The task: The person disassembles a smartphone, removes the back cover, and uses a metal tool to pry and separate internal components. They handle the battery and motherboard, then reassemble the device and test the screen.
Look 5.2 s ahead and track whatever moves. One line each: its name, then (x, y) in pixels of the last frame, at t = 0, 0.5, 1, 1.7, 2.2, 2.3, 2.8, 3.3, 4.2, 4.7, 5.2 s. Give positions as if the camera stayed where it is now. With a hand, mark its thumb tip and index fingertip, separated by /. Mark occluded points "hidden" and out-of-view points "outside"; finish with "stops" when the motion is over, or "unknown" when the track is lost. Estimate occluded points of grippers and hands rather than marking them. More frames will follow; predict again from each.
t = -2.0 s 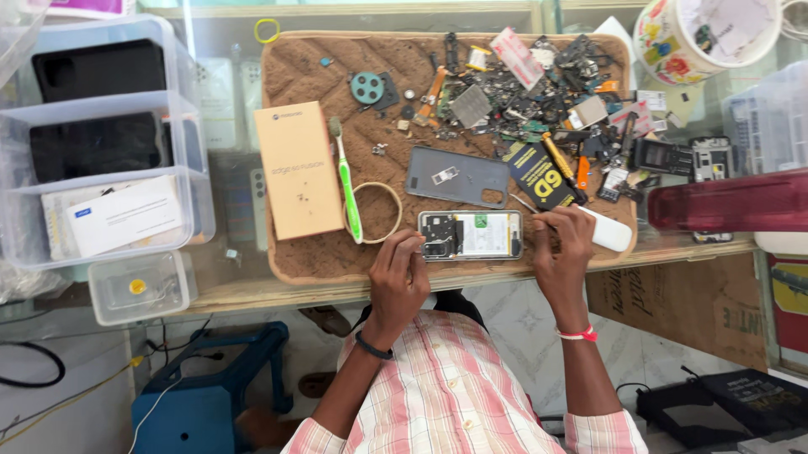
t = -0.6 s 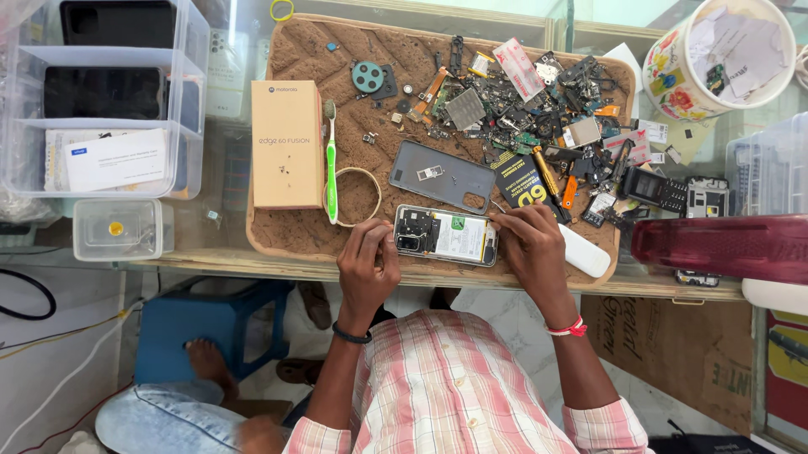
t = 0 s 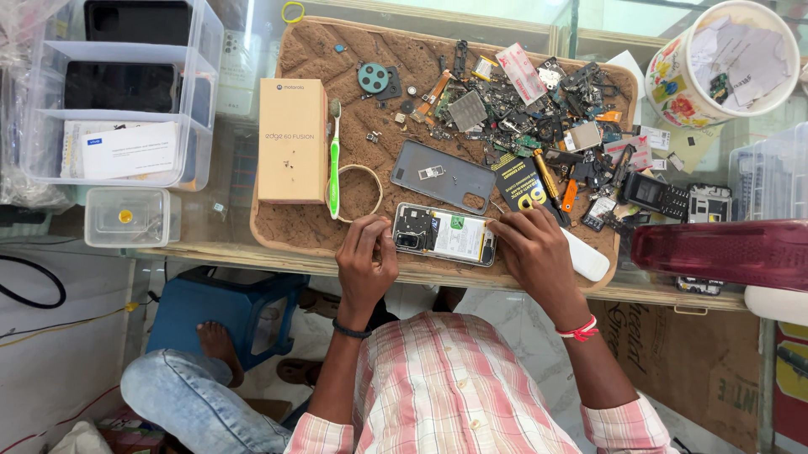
right hand: (502, 238)/(492, 224) (499, 240)/(491, 227) (461, 190)/(461, 182) (509, 227)/(512, 224) (498, 243)/(501, 236) (499, 244)/(501, 236) (501, 247)/(499, 237) (510, 253)/(498, 238) (459, 187)/(458, 179) (460, 185)/(469, 184) (500, 240)/(504, 235)

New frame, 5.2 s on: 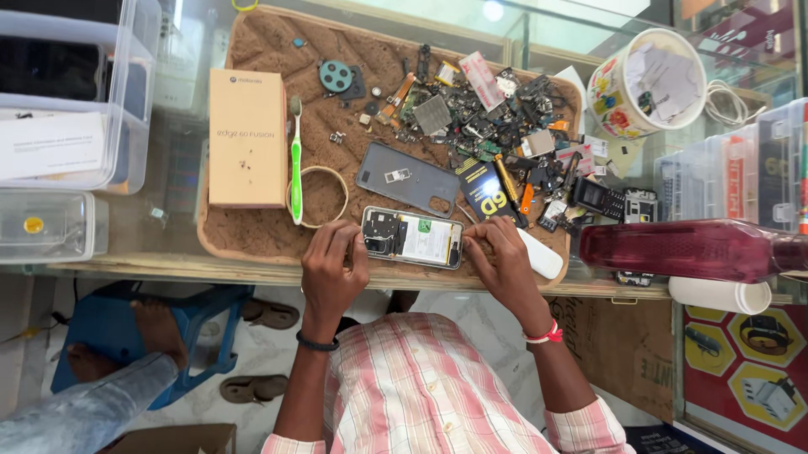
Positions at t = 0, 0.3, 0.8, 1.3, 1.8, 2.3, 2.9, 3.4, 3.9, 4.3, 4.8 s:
right hand: (466, 241)/(470, 237) (458, 247)/(462, 241) (458, 250)/(459, 239) (467, 258)/(461, 245) (464, 265)/(457, 247) (460, 267)/(457, 244) (464, 263)/(459, 244) (461, 262)/(458, 242) (471, 244)/(468, 230) (434, 188)/(430, 177) (447, 202)/(452, 202)

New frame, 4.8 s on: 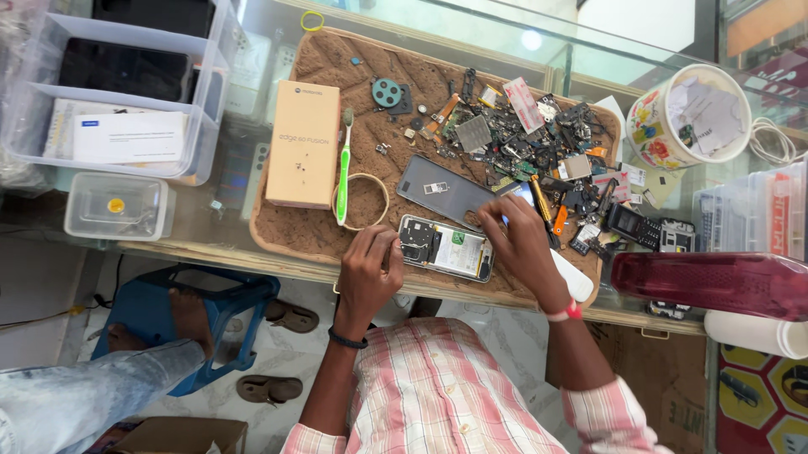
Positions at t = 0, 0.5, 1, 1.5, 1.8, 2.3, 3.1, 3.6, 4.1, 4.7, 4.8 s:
right hand: (481, 216)/(486, 217) (498, 270)/(498, 261) (505, 279)/(496, 263) (503, 279)/(494, 263) (503, 283)/(494, 267) (468, 208)/(466, 198) (467, 193)/(463, 187) (464, 199)/(468, 195) (500, 277)/(500, 272) (490, 286)/(493, 277) (490, 287)/(492, 277)

